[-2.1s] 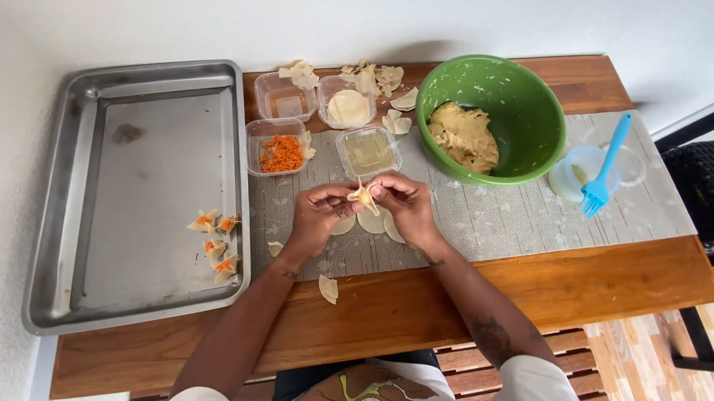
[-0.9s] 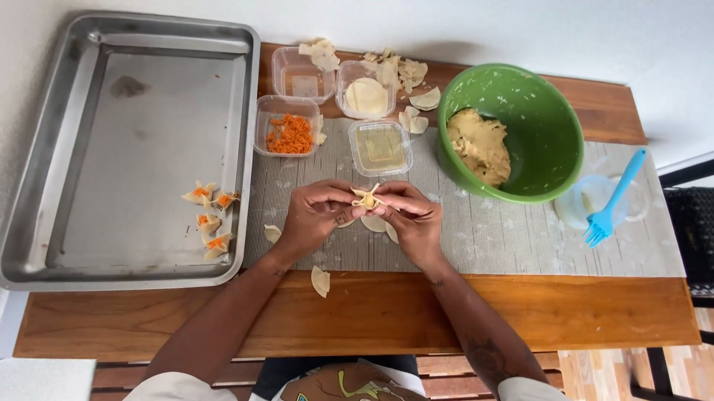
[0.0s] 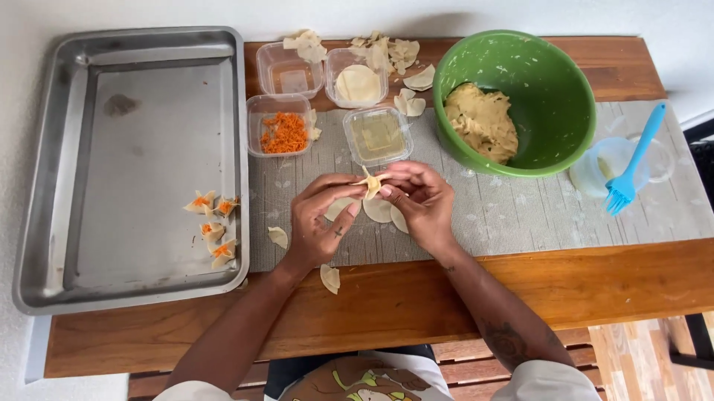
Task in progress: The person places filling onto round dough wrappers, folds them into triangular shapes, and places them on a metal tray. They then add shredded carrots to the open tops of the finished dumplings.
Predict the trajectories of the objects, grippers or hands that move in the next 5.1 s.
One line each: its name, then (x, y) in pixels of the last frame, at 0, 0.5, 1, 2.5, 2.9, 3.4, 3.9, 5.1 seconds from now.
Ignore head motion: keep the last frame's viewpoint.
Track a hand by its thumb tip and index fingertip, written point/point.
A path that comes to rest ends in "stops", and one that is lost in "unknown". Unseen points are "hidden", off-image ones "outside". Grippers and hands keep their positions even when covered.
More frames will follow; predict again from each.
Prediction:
folded dumpling: (371, 184) (374, 185) (367, 192) (371, 196) (369, 202) (352, 179) (343, 172) (325, 161)
left hand: (352, 206)/(363, 187) (356, 198)/(347, 182) (363, 198)/(358, 194) (358, 206)/(363, 196) (359, 201)/(362, 181) (341, 185)/(339, 178) (337, 179)/(331, 173) (317, 169)/(319, 163)
right hand: (383, 186)/(389, 164) (385, 189)/(386, 185) (375, 192)/(375, 180) (382, 192)/(381, 188) (379, 197)/(381, 181) (383, 154)/(380, 149) (380, 154)/(380, 141) (285, 45)/(291, 59)

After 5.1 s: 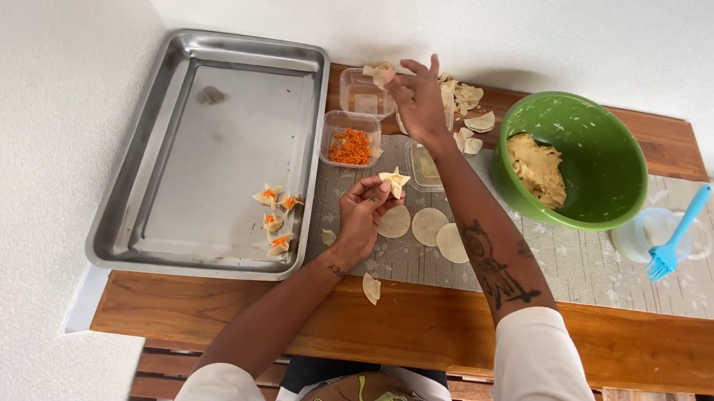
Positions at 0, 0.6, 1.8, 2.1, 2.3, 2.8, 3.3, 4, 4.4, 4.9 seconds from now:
folded dumpling: (395, 180) (411, 197) (411, 193) (423, 200) (420, 201) (424, 207) (415, 194) (423, 202) stops
left hand: (387, 186)/(388, 181) (400, 196)/(401, 192) (407, 200)/(403, 193) (412, 206)/(412, 200) (409, 207)/(406, 197) (415, 208)/(414, 200) (412, 205)/(408, 187) (418, 212)/(414, 200) (414, 206)/(409, 199) (415, 207)/(408, 186)
right hand: (388, 74)/(383, 86) (426, 196)/(432, 189) (418, 215)/(430, 197) (437, 203)/(437, 198) (434, 204)/(434, 198) (439, 202)/(435, 200) (441, 201)/(443, 202) (432, 204)/(434, 195) (439, 203)/(432, 196) (435, 202)/(441, 192)

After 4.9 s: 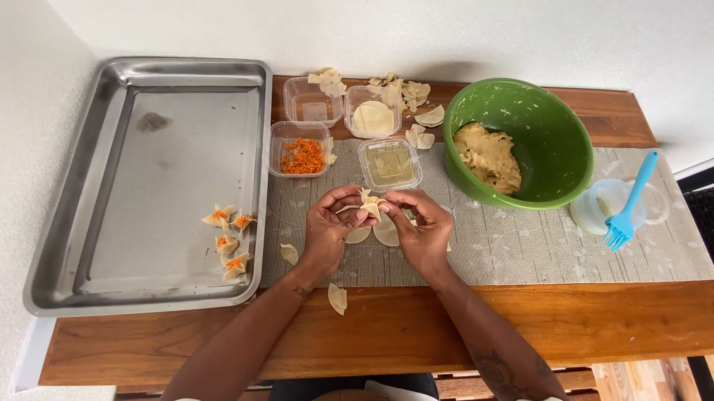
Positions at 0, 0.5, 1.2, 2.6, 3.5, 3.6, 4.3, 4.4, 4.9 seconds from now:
folded dumpling: (371, 205) (368, 202) (375, 202) (203, 224) (237, 194) (245, 194) stops
left hand: (365, 210)/(358, 189) (367, 212)/(362, 193) (363, 207)/(354, 194) (188, 236)/(184, 228) (224, 209)/(227, 193) (222, 205)/(223, 186) (222, 203)/(239, 186) (223, 203)/(237, 182) (228, 202)/(236, 178)
right hand: (381, 202)/(385, 191) (380, 204)/(378, 199) (382, 208)/(383, 195) (206, 227)/(188, 209) (243, 198)/(226, 183) (247, 188)/(229, 179) (307, 151)/(297, 147) (301, 154)/(291, 150) (285, 166)/(286, 161)

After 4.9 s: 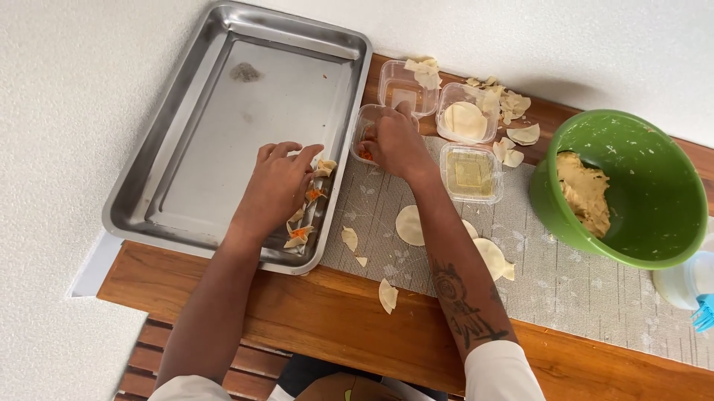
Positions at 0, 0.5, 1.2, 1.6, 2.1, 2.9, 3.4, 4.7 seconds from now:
pinch of shredded carrot: hidden hidden (352, 135) (319, 161) (322, 165) (322, 166) (321, 164) hidden
left hand: (307, 173)/(321, 151) (305, 171)/(317, 152) (302, 179)/(318, 172) (303, 182)/(316, 176) (299, 177)/(316, 167) (301, 180)/(317, 173) stops
right hand: (366, 150)/(367, 145) (363, 152)/(362, 150) (352, 135)/(346, 138) (322, 163)/(315, 163) (328, 166)/(318, 161) (327, 168)/(324, 165) (330, 167)/(323, 167) (335, 156)/(316, 148)

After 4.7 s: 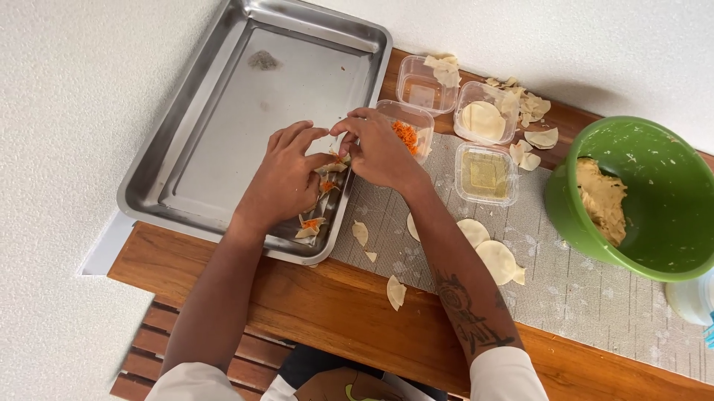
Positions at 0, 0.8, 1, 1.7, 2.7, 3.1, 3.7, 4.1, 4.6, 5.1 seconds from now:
left hand: (310, 173)/(333, 163) (305, 170)/(331, 155) (357, 169)/(357, 168) (478, 185)/(482, 150) (479, 183)/(485, 156) (493, 231)/(517, 175) (421, 174)/(438, 201) (389, 163)/(455, 137) (382, 158)/(444, 130) (380, 162)/(442, 127)
right hand: (350, 149)/(331, 140) (360, 133)/(350, 131) (398, 150)/(397, 150) (500, 219)/(489, 171) (531, 219)/(490, 168) (552, 213)/(526, 160) (507, 190)/(494, 197) (494, 192)/(471, 186) (570, 200)/(514, 156) (461, 245)/(436, 181)

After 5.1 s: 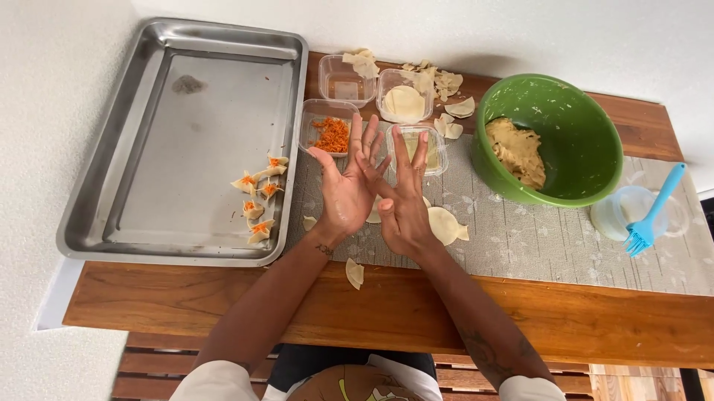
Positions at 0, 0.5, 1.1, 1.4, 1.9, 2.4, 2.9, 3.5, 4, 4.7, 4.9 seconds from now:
left hand: (304, 151)/(357, 111) (334, 168)/(362, 118) (396, 189)/(406, 139) (351, 173)/(367, 117) (427, 239)/(456, 181) (404, 207)/(431, 158) (423, 217)/(445, 169) (377, 165)/(389, 177) (352, 155)/(347, 155) (367, 167)/(374, 159) (361, 200)/(379, 197)
right hand: (383, 206)/(356, 158) (376, 196)/(374, 143) (421, 174)/(416, 134) (414, 178)/(405, 140) (504, 165)/(496, 113) (390, 171)/(377, 141) (444, 177)/(429, 135) (449, 144)/(435, 163) (394, 176)/(398, 181) (403, 167)/(395, 155) (427, 173)/(417, 156)

